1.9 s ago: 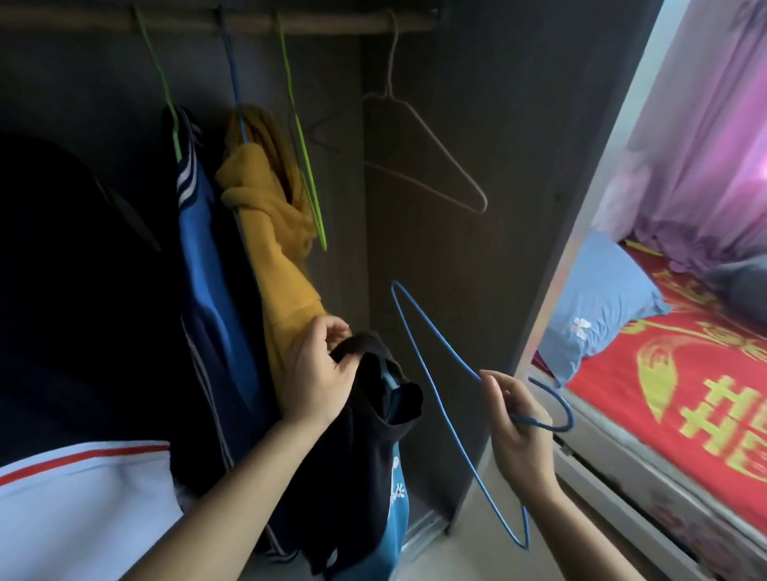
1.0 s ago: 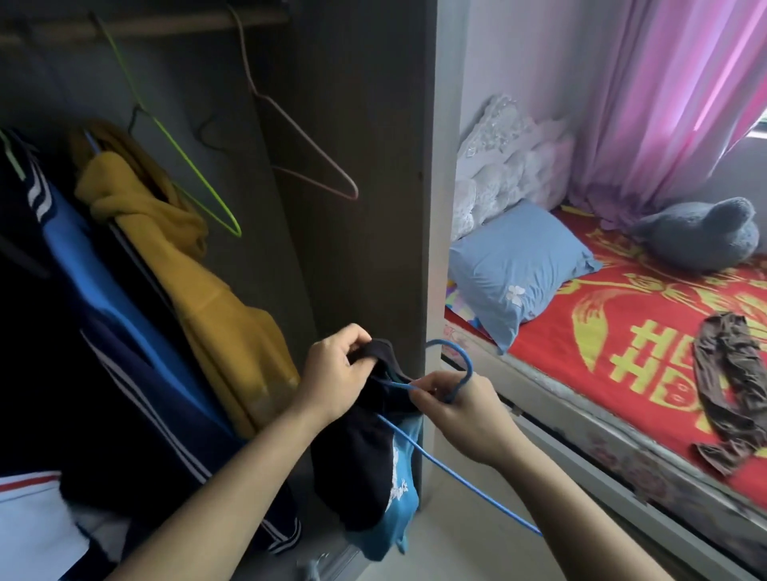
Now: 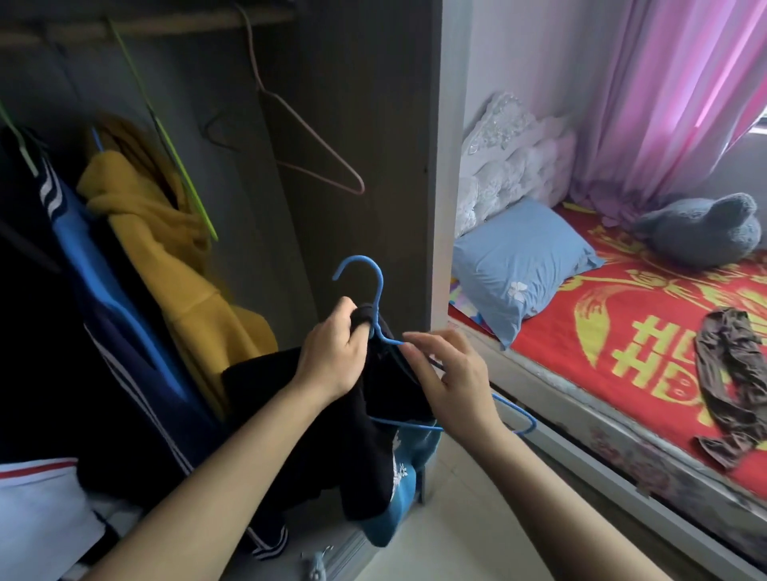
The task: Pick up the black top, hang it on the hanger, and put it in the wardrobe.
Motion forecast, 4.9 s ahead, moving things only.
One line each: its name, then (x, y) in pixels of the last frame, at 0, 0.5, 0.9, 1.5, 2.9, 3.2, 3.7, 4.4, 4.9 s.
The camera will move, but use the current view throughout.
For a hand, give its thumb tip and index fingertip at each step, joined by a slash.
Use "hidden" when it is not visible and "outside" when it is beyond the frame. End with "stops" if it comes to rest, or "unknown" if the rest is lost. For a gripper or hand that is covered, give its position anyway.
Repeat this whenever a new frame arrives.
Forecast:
black and teal top: (348, 437) (342, 463) (331, 460) (358, 421) (419, 417) (438, 436) (452, 480) (410, 472) (384, 445)
blue wire hanger: (386, 347) (378, 322) (366, 318) (328, 324) (423, 343) (416, 322) (432, 388) (413, 379) (390, 320)
left hand: (361, 315)/(354, 328) (357, 287)/(343, 311) (338, 290)/(323, 307) (315, 308)/(291, 316) (335, 292)/(325, 318) (337, 328)/(338, 317) (448, 342)/(434, 395) (418, 374)/(402, 395) (400, 309)/(392, 334)
right hand: (410, 345)/(405, 338) (361, 415)/(357, 362) (364, 468)/(383, 452) (475, 363)/(468, 363) (459, 347)/(452, 346) (451, 325)/(444, 317) (462, 393)/(455, 393) (498, 379)/(499, 388) (464, 340)/(457, 325)

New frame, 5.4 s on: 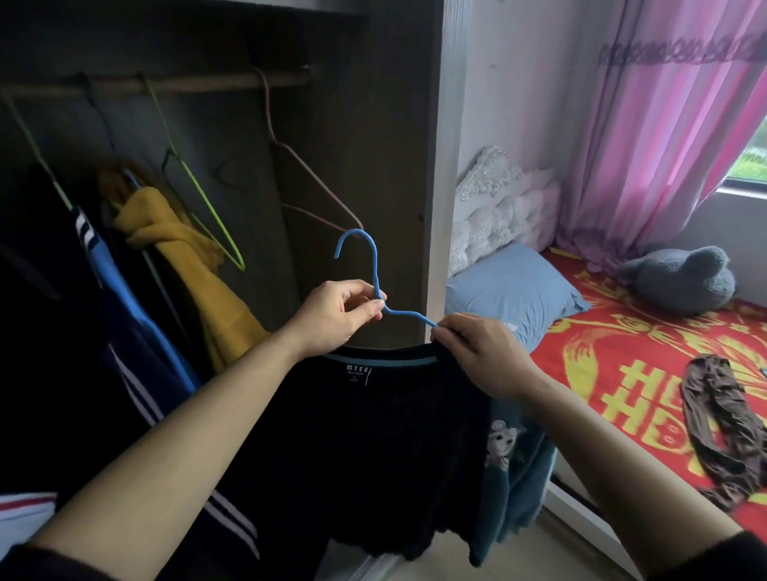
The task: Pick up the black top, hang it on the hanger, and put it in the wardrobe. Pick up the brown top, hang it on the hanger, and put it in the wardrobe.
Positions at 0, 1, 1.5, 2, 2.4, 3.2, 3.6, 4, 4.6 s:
black and teal top: (389, 449) (285, 327) (278, 274) (257, 267) (215, 253) (431, 324) stops
blue wire hanger: (386, 311) (316, 219) (254, 153) stops
lime green wire hanger: (198, 198) (224, 185) (141, 111) (199, 204) stops
mustard yellow hoodie: (192, 270) (240, 278) (211, 286) (208, 304) (187, 303) (343, 374) stops
left hand: (380, 302)/(386, 303) (259, 203)/(257, 170) (199, 165)/(177, 118) (133, 168)/(84, 79) (165, 237)/(177, 200) (499, 403)/(480, 367) (685, 444)/(664, 404) (750, 436)/(731, 411) (758, 458)/(741, 434)
right hand: (434, 328)/(437, 339) (310, 242)/(304, 244) (258, 163)/(260, 172) (264, 209)/(266, 179) (309, 307)/(304, 297) (567, 422)/(580, 389) outside outside outside

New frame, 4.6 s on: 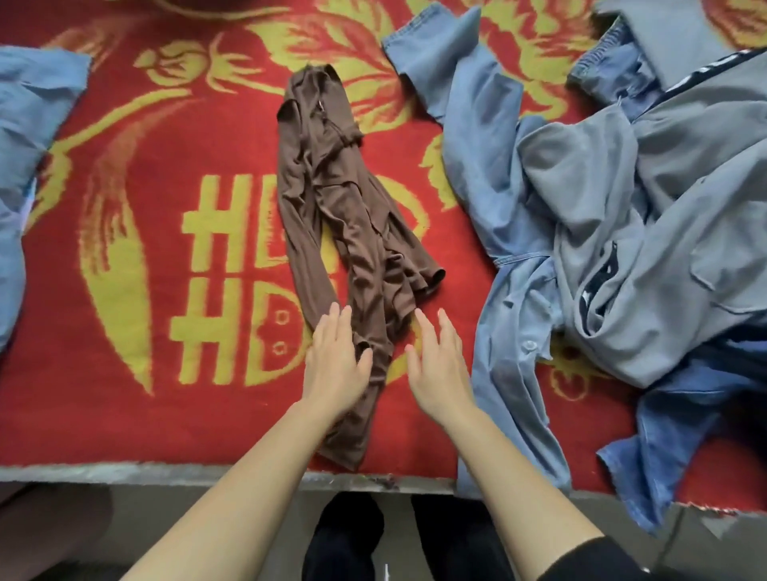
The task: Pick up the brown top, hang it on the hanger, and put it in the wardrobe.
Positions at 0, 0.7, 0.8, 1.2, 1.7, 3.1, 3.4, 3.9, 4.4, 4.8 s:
brown long-sleeved top: (354, 240) (333, 322) (339, 339) (354, 370) (272, 478) hidden hidden hidden hidden hidden
left hand: (367, 346)/(343, 303) (272, 457)/(266, 457) (263, 438)/(250, 429) (344, 349)/(345, 313) (167, 568)/(189, 548) unknown
right hand: (415, 347)/(421, 312) (409, 392)/(390, 386) (425, 423)/(405, 423) (406, 472)/(416, 470) (257, 457)/(272, 451) unknown

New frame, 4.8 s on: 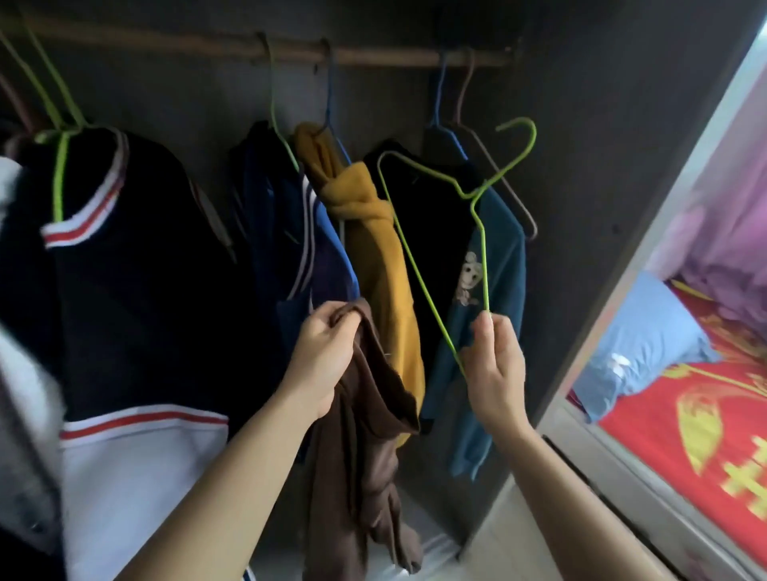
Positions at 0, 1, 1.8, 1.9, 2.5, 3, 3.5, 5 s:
brown long-sleeved top: (360, 443) (559, 557) (555, 537) (556, 530) (658, 427) (638, 411) (620, 423) (604, 433)
lime green wire hanger: (449, 240) (693, 562) (665, 574) (673, 550) outside outside outside (759, 488)
left hand: (354, 305)/(364, 311) (537, 424)/(539, 416) (570, 443)/(564, 440) (576, 428)/(563, 436) (528, 407)/(504, 360) (543, 271)/(543, 269) (552, 298)/(545, 294) (635, 289)/(608, 291)
right hand: (483, 314)/(470, 335) (735, 525)/(695, 499) (649, 496)/(632, 517) (661, 470)/(647, 485) (764, 406)/outside outside outside (749, 418)/(718, 425)

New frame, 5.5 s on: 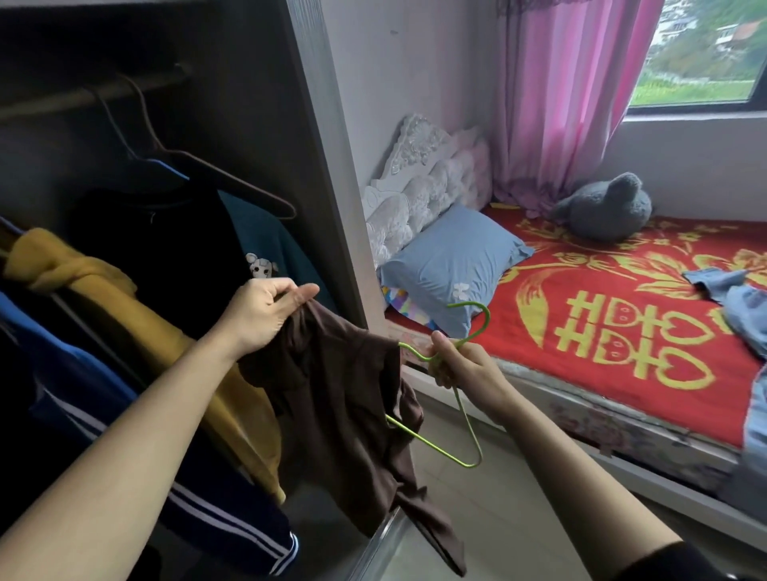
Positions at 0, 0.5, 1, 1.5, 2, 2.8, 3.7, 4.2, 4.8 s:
brown long-sleeved top: (342, 401) (368, 437) (362, 432) (353, 421) (384, 438) (428, 385) (438, 420) (405, 426) (399, 440)
lime green wire hanger: (431, 383) (412, 355) (400, 328) (353, 328) (392, 344) (411, 272) (440, 315) (386, 327) (374, 331)
left hand: (314, 284)/(292, 313) (395, 348)/(372, 348) (374, 323)/(350, 325) (294, 299)/(276, 346) (340, 319)/(321, 353) (352, 368)/(306, 353) (284, 342)/(290, 336) (390, 343)/(395, 330) (380, 324)/(377, 334)
right hand: (434, 331)/(423, 362) (429, 347)/(438, 342) (399, 412)/(391, 403) (455, 417)/(475, 414) (412, 357)/(414, 362) (447, 279)/(445, 286) (481, 314)/(463, 313) (422, 331)/(408, 325) (485, 366)/(488, 384)

